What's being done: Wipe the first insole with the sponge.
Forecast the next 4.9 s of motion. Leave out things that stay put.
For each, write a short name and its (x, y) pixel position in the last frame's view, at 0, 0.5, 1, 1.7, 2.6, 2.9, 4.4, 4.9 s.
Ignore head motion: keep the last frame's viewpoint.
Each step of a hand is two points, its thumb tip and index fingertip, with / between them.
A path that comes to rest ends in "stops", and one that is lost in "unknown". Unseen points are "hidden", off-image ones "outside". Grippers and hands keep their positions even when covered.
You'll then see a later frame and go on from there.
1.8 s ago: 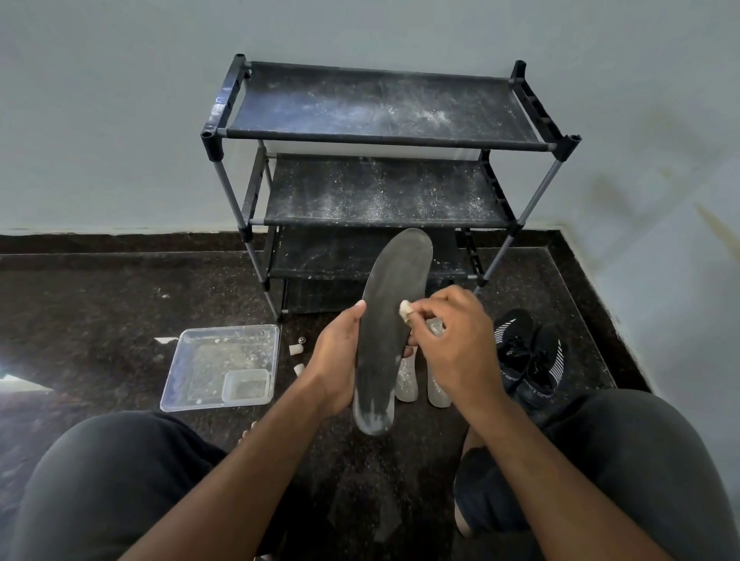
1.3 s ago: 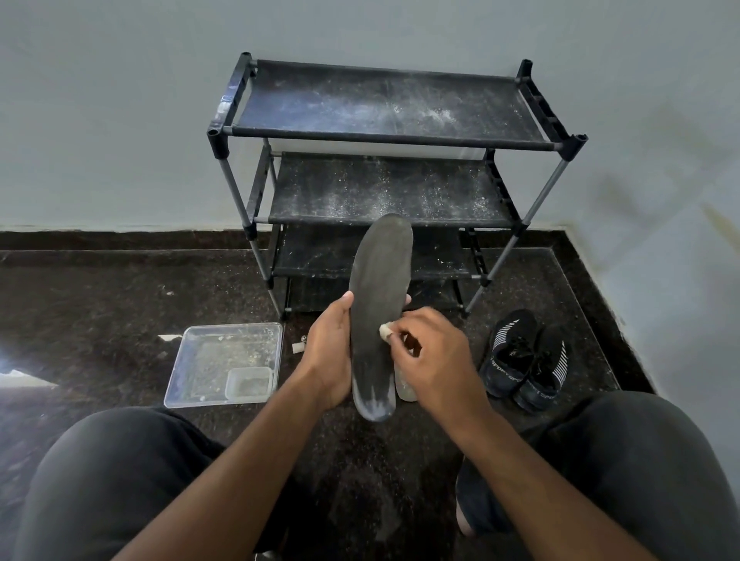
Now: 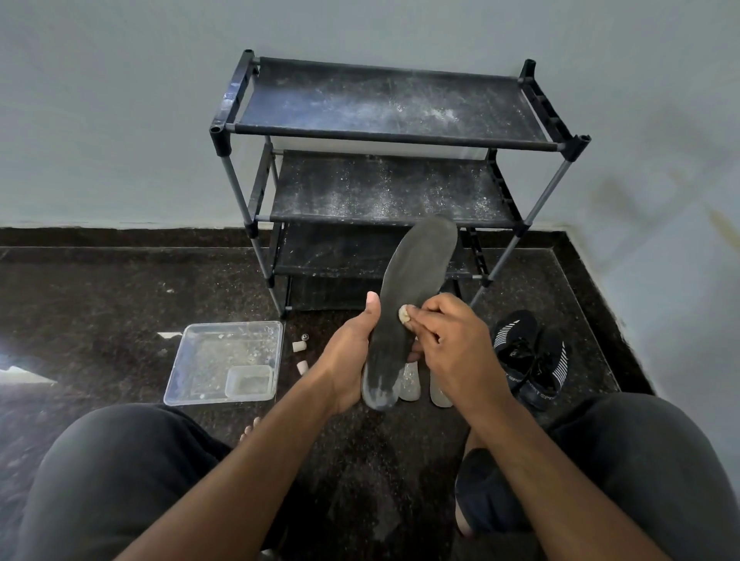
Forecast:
dark grey insole: (401, 309) (397, 298) (396, 292) (362, 272) (372, 281) (393, 286) (348, 261) (344, 258)
small cream sponge: (406, 313) (402, 314) (401, 324) (370, 345) (362, 360) (371, 341) (356, 357) (356, 361)
left hand: (370, 294)/(414, 312) (362, 291)/(411, 309) (356, 290)/(407, 308) (327, 278)/(380, 289) (334, 284)/(387, 298) (354, 288)/(402, 306) (314, 270)/(371, 276) (309, 269)/(365, 274)
right hand: (424, 316)/(411, 323) (404, 318)/(405, 315) (401, 321)/(406, 316) (372, 350)/(368, 338) (365, 358)/(360, 354) (374, 339)/(371, 329) (359, 359)/(357, 350) (358, 361)/(355, 355)

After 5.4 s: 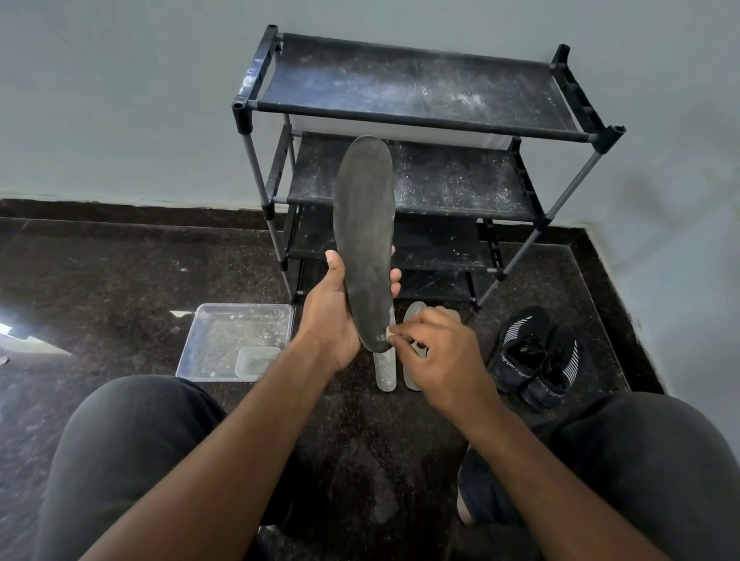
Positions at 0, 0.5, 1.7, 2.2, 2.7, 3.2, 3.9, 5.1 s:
dark grey insole: (367, 243) (372, 245) (375, 249) (370, 247) (376, 253) (420, 284) (390, 266) (401, 275)
small cream sponge: (390, 333) (389, 334) (393, 333) (384, 339) (381, 342) (416, 307) (386, 335) (378, 331)
left hand: (330, 254)/(384, 262) (336, 254)/(391, 265) (339, 257)/(388, 268) (334, 255)/(384, 267) (341, 259)/(390, 272) (383, 285)/(427, 300) (356, 267)/(402, 287) (369, 272)/(414, 290)
right hand: (391, 333)/(388, 328) (391, 334)/(388, 332) (397, 337)/(396, 336) (386, 342)/(384, 338) (383, 346)/(381, 339) (423, 306)/(423, 304) (386, 339)/(380, 318) (384, 333)/(381, 323)

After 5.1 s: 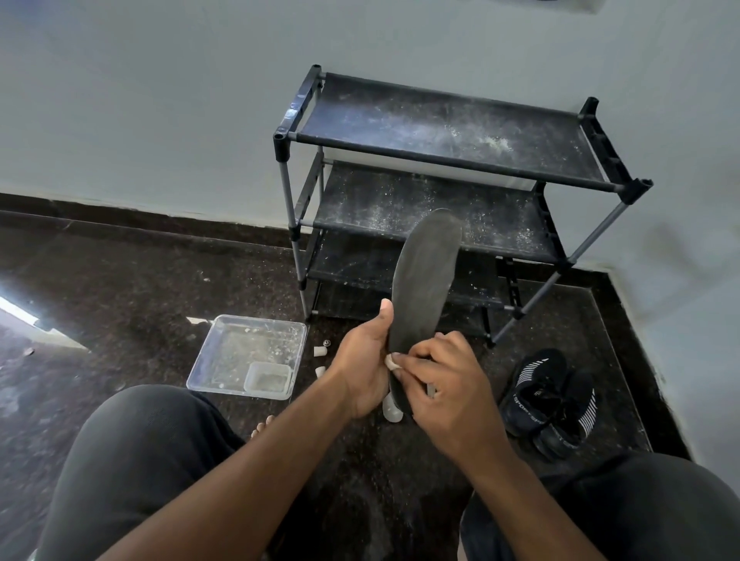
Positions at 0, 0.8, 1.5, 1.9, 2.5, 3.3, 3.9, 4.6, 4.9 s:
dark grey insole: (419, 308) (415, 301) (401, 292) (393, 284) (397, 286) (399, 289) (436, 312) (444, 325) (443, 332)
small cream sponge: (392, 362) (390, 367) (390, 369) (389, 374) (390, 373) (388, 376) (426, 344) (444, 335) (465, 323)
left hand: (387, 302)/(431, 324) (381, 297)/(430, 318) (367, 291)/(419, 308) (358, 284)/(408, 299) (361, 286)/(413, 302) (363, 287)/(413, 304) (401, 308)/(442, 326) (416, 316)/(453, 335) (418, 318)/(453, 337)
right hand: (398, 366)/(395, 354) (396, 370)/(390, 355) (396, 369)/(390, 362) (395, 377)/(390, 369) (391, 377)/(388, 362) (389, 376)/(386, 368) (433, 347)/(430, 339) (445, 341)/(445, 332) (463, 328)/(468, 317)

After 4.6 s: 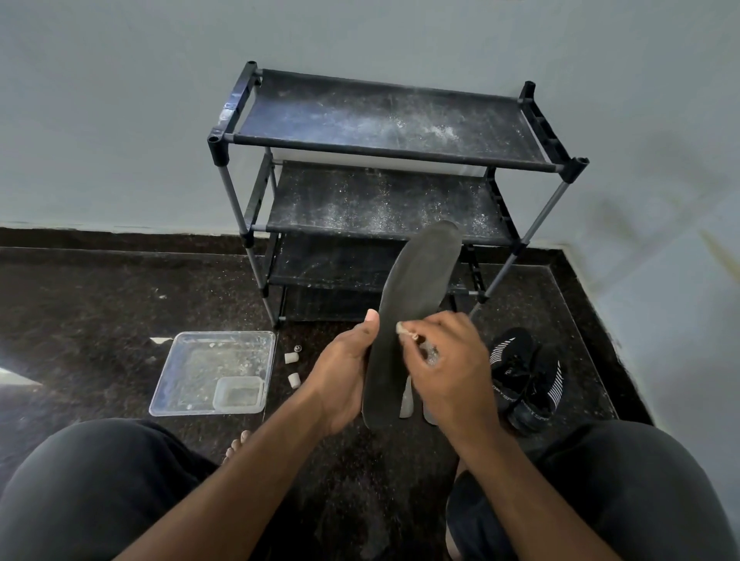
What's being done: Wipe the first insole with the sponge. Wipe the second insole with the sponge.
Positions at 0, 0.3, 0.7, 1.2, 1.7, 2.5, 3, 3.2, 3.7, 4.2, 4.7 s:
dark grey insole: (404, 319) (402, 327) (393, 321) (391, 335) (407, 353) (403, 369) (408, 366) (395, 347) (368, 370) (338, 380) (332, 386)
small cream sponge: (404, 330) (423, 315) (393, 338) (390, 328) (430, 312) (407, 325) (436, 309) (424, 319) (388, 372) (351, 372) hidden
left hand: (374, 313)/(414, 328) (376, 315)/(414, 330) (363, 311)/(407, 324) (369, 321)/(408, 335) (388, 335)/(422, 337) (397, 344)/(428, 352) (396, 342)/(432, 354) (376, 330)/(406, 336) (338, 362)/(362, 359) (321, 375)/(326, 371) (317, 373)/(319, 375)
right hand: (405, 335)/(404, 326) (421, 320)/(426, 309) (394, 340)/(393, 331) (391, 340)/(388, 327) (435, 319)/(437, 306) (413, 328)/(414, 320) (440, 314)/(442, 309) (425, 321)/(430, 322) (385, 365)/(382, 388) (347, 367)/(349, 372) (336, 373)/(343, 377)

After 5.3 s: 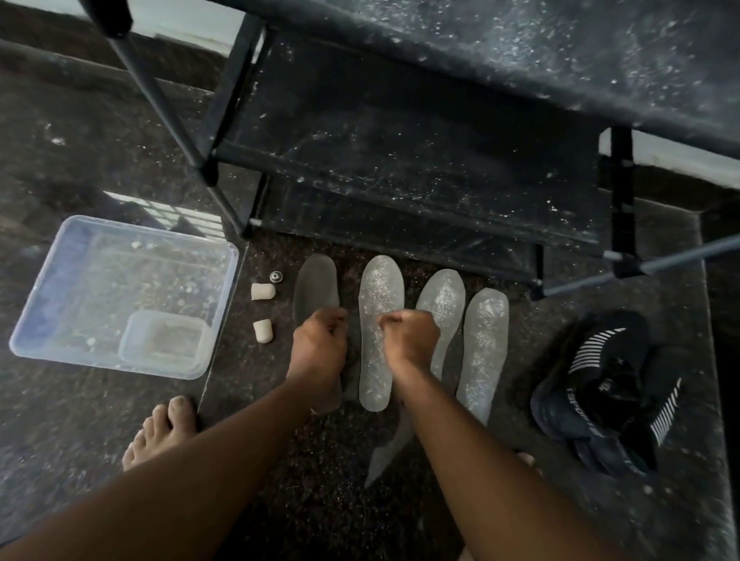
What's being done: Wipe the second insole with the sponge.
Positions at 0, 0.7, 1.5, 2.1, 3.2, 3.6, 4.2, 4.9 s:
dark grey insole: (317, 326) (323, 345) stops
dusty light grey insole: (377, 332) (401, 333) hidden hidden hidden hidden hidden hidden
left hand: (335, 325)/(342, 313) (365, 322)/(368, 325) (391, 287)/(423, 324) unknown
right hand: (385, 319)/(380, 319) (401, 330)/(404, 328) (457, 342)/(461, 345) unknown

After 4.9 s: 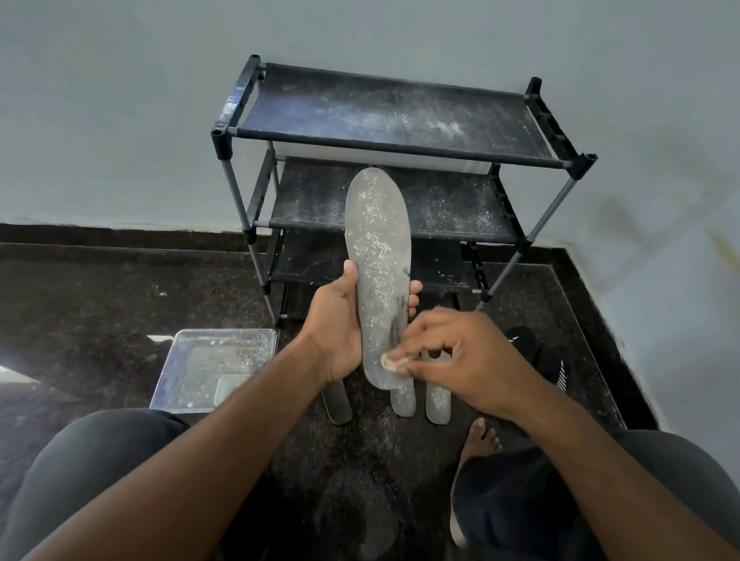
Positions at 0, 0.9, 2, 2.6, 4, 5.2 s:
dusty light grey insole: (382, 279) (388, 280) (394, 277) (377, 273) (374, 266) (386, 301)
small cream sponge: (394, 363) (384, 359) (383, 314) (381, 358) (385, 338) (391, 328)
left hand: (347, 262)/(401, 276) (357, 263)/(408, 278) (364, 266)/(413, 277) (346, 260)/(401, 276) (341, 256)/(396, 270) (365, 283)/(406, 293)
right hand: (396, 368)/(389, 354) (384, 365)/(374, 355) (380, 320)/(376, 310) (381, 362)/(380, 354) (386, 350)/(379, 335) (385, 334)/(382, 327)

